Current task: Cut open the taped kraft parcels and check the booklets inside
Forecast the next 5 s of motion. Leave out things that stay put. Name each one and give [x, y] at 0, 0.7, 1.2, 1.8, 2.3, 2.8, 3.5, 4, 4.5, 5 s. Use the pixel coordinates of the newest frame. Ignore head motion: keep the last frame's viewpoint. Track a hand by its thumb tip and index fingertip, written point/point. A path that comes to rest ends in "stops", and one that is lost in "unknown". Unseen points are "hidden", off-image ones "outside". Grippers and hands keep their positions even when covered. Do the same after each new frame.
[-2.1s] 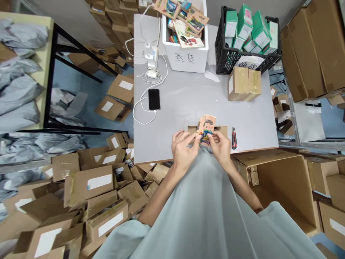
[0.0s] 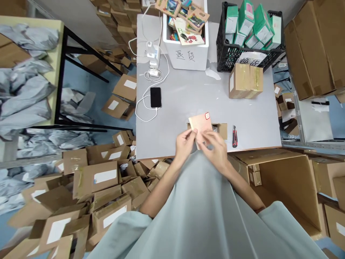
pink illustrated booklet: [201, 126] [206, 129] [202, 128] [204, 130] [205, 122] [205, 129] [203, 128] [205, 134] [203, 134] [199, 134]
left hand: [199, 128]/[199, 137] [203, 135]/[195, 147] [197, 131]/[203, 140] [199, 133]/[197, 133] [202, 136]/[203, 133] [198, 131]/[198, 136] [195, 132]/[195, 126] [195, 136]/[195, 134] [194, 136]/[193, 127] [194, 131]/[192, 136]
right hand: [203, 138]/[202, 132] [211, 132]/[212, 135] [197, 140]/[199, 129] [209, 130]/[207, 127] [196, 135]/[198, 133] [206, 130]/[204, 129] [206, 127]/[203, 127] [206, 135]/[202, 132] [208, 136]/[209, 121] [207, 136]/[207, 143]

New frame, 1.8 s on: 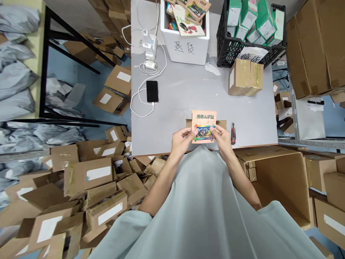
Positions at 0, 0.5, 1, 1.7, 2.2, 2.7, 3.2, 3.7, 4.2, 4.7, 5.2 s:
pink illustrated booklet: [204, 127] [205, 119] [205, 126] [204, 126] [205, 131] [203, 132] [199, 131] [200, 130] [197, 130] [185, 123] [189, 131]
left hand: [199, 130]/[197, 130] [202, 132]/[203, 130] [199, 127]/[198, 133] [196, 128]/[195, 123] [195, 132]/[195, 131] [194, 133]/[192, 124] [194, 128]/[191, 132] [194, 134]/[191, 131] [189, 137]/[181, 126] [175, 133]/[177, 131] [169, 139]/[169, 131]
right hand: [210, 126]/[207, 124] [196, 131]/[198, 129] [206, 126]/[204, 125] [207, 124]/[203, 123] [207, 132]/[202, 129] [208, 133]/[209, 118] [208, 132]/[207, 140] [204, 134]/[203, 128] [195, 133]/[194, 130] [186, 136]/[189, 127] [180, 141]/[182, 134]

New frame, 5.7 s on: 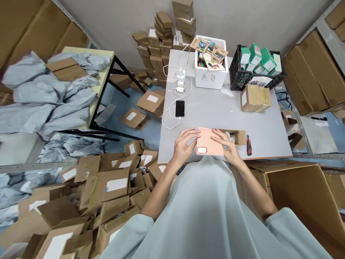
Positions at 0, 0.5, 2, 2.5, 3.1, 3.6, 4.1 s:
pink illustrated booklet: [210, 142] [211, 143] [206, 55] stops
open kraft cardboard box: [233, 137] [233, 137] [233, 137] [214, 123] hidden hidden hidden
left hand: [197, 137]/[200, 138] [209, 140]/[207, 139] [195, 136]/[195, 141] [189, 118]/[194, 116] unknown
right hand: [216, 144]/[210, 138] [221, 140]/[216, 136] [260, 137]/[258, 138] [232, 113]/[226, 115] outside [153, 178]/[156, 174] [249, 141]/[244, 139]

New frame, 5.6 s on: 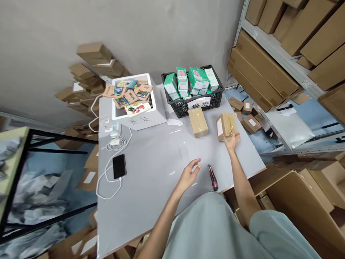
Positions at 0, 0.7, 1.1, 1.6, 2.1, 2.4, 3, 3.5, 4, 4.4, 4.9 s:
taped kraft parcel with white label: [227, 127] [153, 209] [161, 205] [164, 201] [162, 201] [166, 197] [165, 190] [161, 191] [164, 205] [169, 203] [169, 196]
left hand: [201, 165]/[201, 161] [141, 203]/[146, 193] [145, 218]/[151, 203] [146, 213]/[148, 201] [130, 217]/[145, 202] [135, 210]/[149, 199] [145, 201]/[156, 192] [140, 208]/[150, 198] [140, 214]/[152, 203] [144, 213]/[155, 205] [141, 211]/[157, 200]
right hand: [223, 136]/[232, 130] [179, 213]/[165, 203] [185, 206]/[192, 181] [181, 204]/[186, 182] [182, 195]/[186, 182] [186, 188]/[189, 181] [182, 189]/[183, 179] [181, 192]/[183, 182] [185, 193]/[186, 192] [191, 193]/[191, 193] [189, 192]/[188, 189]

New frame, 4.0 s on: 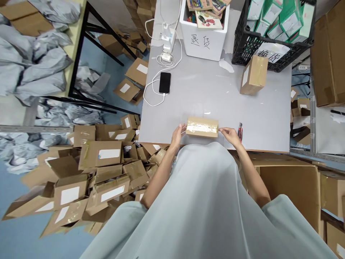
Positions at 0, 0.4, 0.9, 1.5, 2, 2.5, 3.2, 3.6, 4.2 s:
left hand: [180, 124]/[186, 124] [178, 127]/[185, 128] [179, 123]/[188, 125] [183, 126]/[189, 127] [183, 123]/[189, 123] [186, 127]/[189, 127] [189, 129]/[192, 131] [187, 122]/[193, 124] [185, 117]/[192, 119]
right hand: [219, 129]/[217, 130] [219, 134]/[217, 135] [219, 131]/[217, 130] [220, 132]/[217, 131] [221, 129]/[222, 128] [220, 135]/[221, 135] [217, 137]/[219, 134] [219, 125]/[220, 126] [214, 116]/[215, 120]

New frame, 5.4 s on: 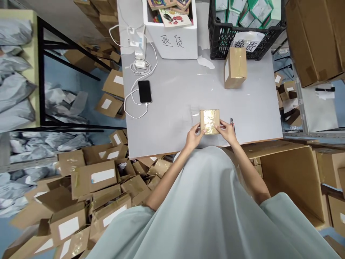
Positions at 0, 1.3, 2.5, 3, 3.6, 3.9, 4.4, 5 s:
taped kraft parcel with white label: [210, 122] [201, 124] [204, 121] [213, 121] [199, 127] [199, 128] [190, 132] [190, 132]
taped kraft parcel with white label: [236, 68] [236, 68] [236, 68] [236, 68] [236, 68] [236, 68] [234, 65] [254, 68]
left hand: [207, 130]/[202, 122] [191, 130]/[189, 126] [201, 127]/[199, 118] [198, 123]/[198, 123] [184, 132]/[184, 131] [193, 125]/[185, 116] [213, 121]/[212, 113] [222, 103]/[222, 97]
right hand: [214, 125]/[215, 118] [210, 124]/[211, 121] [211, 125]/[211, 120] [225, 123]/[228, 118] [211, 125]/[208, 124] [216, 115]/[220, 112] [224, 81]/[238, 78] [242, 76]/[254, 81]

